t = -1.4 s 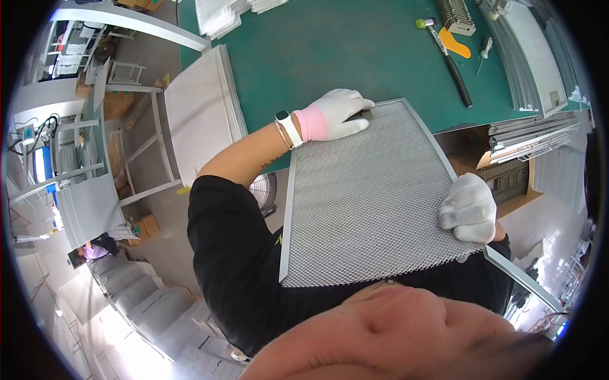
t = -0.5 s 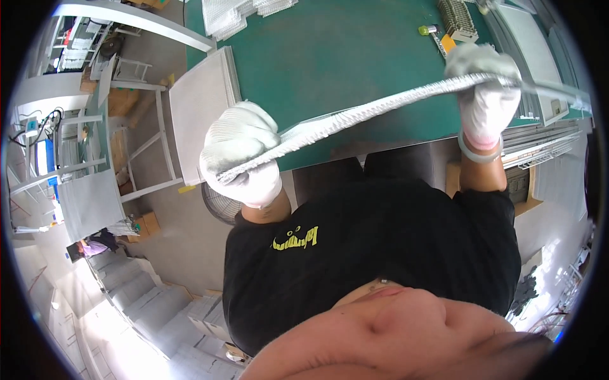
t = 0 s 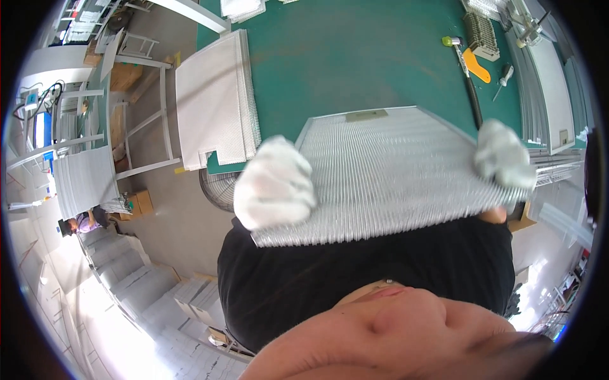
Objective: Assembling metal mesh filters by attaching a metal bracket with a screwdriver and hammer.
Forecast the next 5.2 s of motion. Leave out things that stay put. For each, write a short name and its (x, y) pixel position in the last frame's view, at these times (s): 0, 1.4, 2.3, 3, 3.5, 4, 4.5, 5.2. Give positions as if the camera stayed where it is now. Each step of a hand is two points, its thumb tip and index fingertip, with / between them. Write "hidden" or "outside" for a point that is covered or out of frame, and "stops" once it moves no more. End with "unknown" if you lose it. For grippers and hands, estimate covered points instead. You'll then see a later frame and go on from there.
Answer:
metal-framed mesh filter: (381, 176) (376, 151) (374, 86) (353, 62) (354, 86) (353, 80) (356, 83) (380, 192)
left hand: (310, 218)/(303, 208) (296, 208)/(287, 177) (272, 54)/(263, 54) (334, 100)/(290, 78) (312, 84)/(295, 60) (277, 56)/(268, 45) (283, 64)/(264, 50) (307, 145)/(307, 128)
right hand: (506, 203)/(498, 181) (502, 166)/(491, 135) (498, 44)/outside (423, 29)/outside (418, 11)/outside (428, 22)/outside (452, 42)/outside (432, 262)/(405, 263)

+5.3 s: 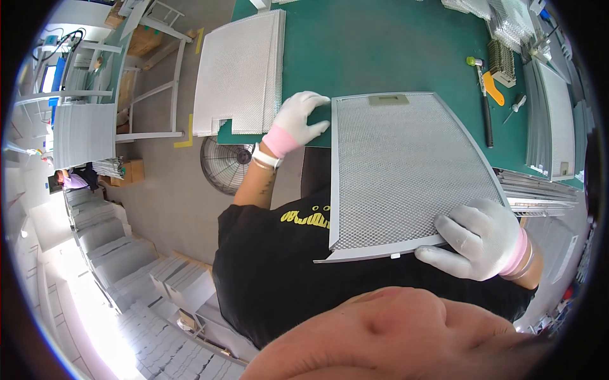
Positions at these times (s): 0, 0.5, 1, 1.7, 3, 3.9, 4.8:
metal-framed mesh filter: (404, 171) (403, 168) (404, 168) (400, 104) (395, 48) (388, 55) (389, 50)
yellow-headed hammer with black grip: (485, 100) (485, 100) (485, 100) hidden hidden (492, 106) (522, 123)
left hand: (325, 120)/(328, 102) (336, 96)/(338, 92) (334, 100)/(334, 97) (349, 126)/(359, 93) outside (459, 90)/(485, 82) (480, 79)/(484, 34)
right hand: (443, 253)/(423, 245) (447, 244)/(429, 243) (447, 243)/(430, 239) (471, 129)/(454, 105) (460, 30)/outside (486, 122)/(491, 105) (520, 167)/(525, 130)

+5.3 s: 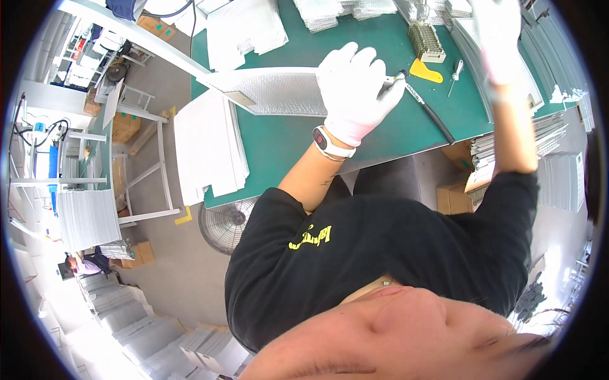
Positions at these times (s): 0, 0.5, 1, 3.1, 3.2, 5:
metal-framed mesh filter: (295, 91) (294, 90) (293, 105) (379, 183) (378, 184) (337, 147)
electric screwdriver with white screw feeder: hidden (363, 18) (335, 27) (361, 81) (359, 81) (459, 1)
left hand: (395, 82)/(384, 66) (395, 76)/(382, 73) (394, 84)/(389, 80) (369, 176)/(365, 155) (367, 176)/(364, 156) (302, 100)/(280, 79)

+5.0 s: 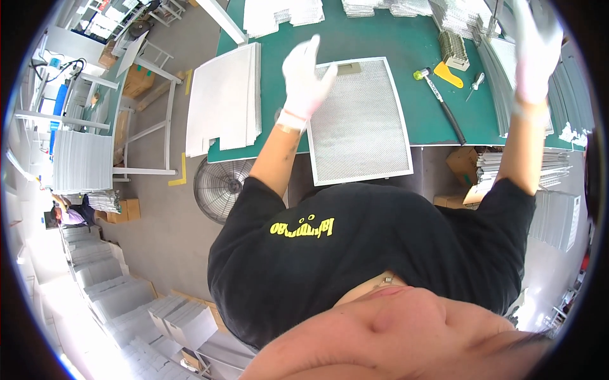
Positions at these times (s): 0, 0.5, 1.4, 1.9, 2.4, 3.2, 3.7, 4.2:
metal-framed mesh filter: (359, 121) (358, 122) (354, 122) (348, 96) (348, 96) (371, 108) (526, 81) (522, 84)
yellow-headed hammer with black grip: (442, 103) (428, 78) (335, 78) (348, 54) (342, 137) (444, 89) stops
left hand: (335, 69)/(320, 44) (315, 180)/(309, 169) (324, 186)/(328, 180) (313, 166)/(322, 157) (311, 169)/(317, 162) (357, 178)/(353, 178) (246, 132)/(221, 122) (224, 130)/(206, 123)

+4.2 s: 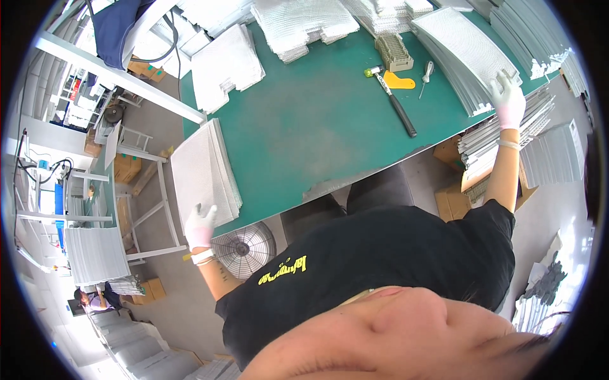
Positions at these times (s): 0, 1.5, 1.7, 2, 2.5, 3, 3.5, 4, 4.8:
notched metal mesh sheet: (195, 177) (303, 133) (301, 134) (304, 136) (298, 137) (301, 137) (304, 137) (305, 135) (309, 134)
notched metal mesh sheet: (225, 65) (232, 61) (222, 64) (248, 88) (297, 130) (301, 135) (305, 137) stops
left hand: (211, 208)/(195, 205) (210, 73)/(202, 73) (169, 77)/(173, 72) (202, 133)/(200, 119) (296, 182)/(269, 172) (296, 182)/(268, 171) (297, 183)/(269, 173) (297, 174)/(283, 159) (284, 29)/(265, 21)
right hand: (494, 86)/(501, 79) (346, 134)/(333, 120) (339, 131)/(325, 118) (341, 128)/(325, 117) (343, 135)/(343, 99) (343, 139)/(338, 115) (342, 140)/(336, 123) (378, 28)/(372, 10) (397, 12)/(389, 1)

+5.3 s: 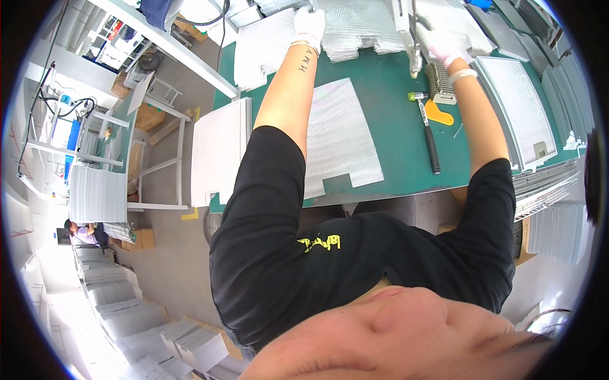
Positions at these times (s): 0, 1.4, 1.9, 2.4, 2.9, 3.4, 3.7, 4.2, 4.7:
notched metal mesh sheet: (360, 21) (386, 17) (344, 38) (318, 133) (313, 133) (313, 134) (310, 131) (306, 143) (329, 138)
left hand: (316, 9)/(306, 2) (357, 9)/(345, 4) (306, 52)/(295, 33) (312, 172)/(285, 150) (305, 178)/(281, 155) (300, 179)/(278, 159) (295, 179)/(277, 162) (297, 184)/(275, 166) (313, 170)/(293, 151)
right hand: (407, 24)/(411, 13) (440, 20)/(444, 6) (402, 51)/(405, 23) (375, 162)/(370, 140) (373, 170)/(366, 150) (371, 167)/(368, 150) (372, 167)/(369, 152) (360, 167)/(358, 152) (374, 161)/(374, 146)

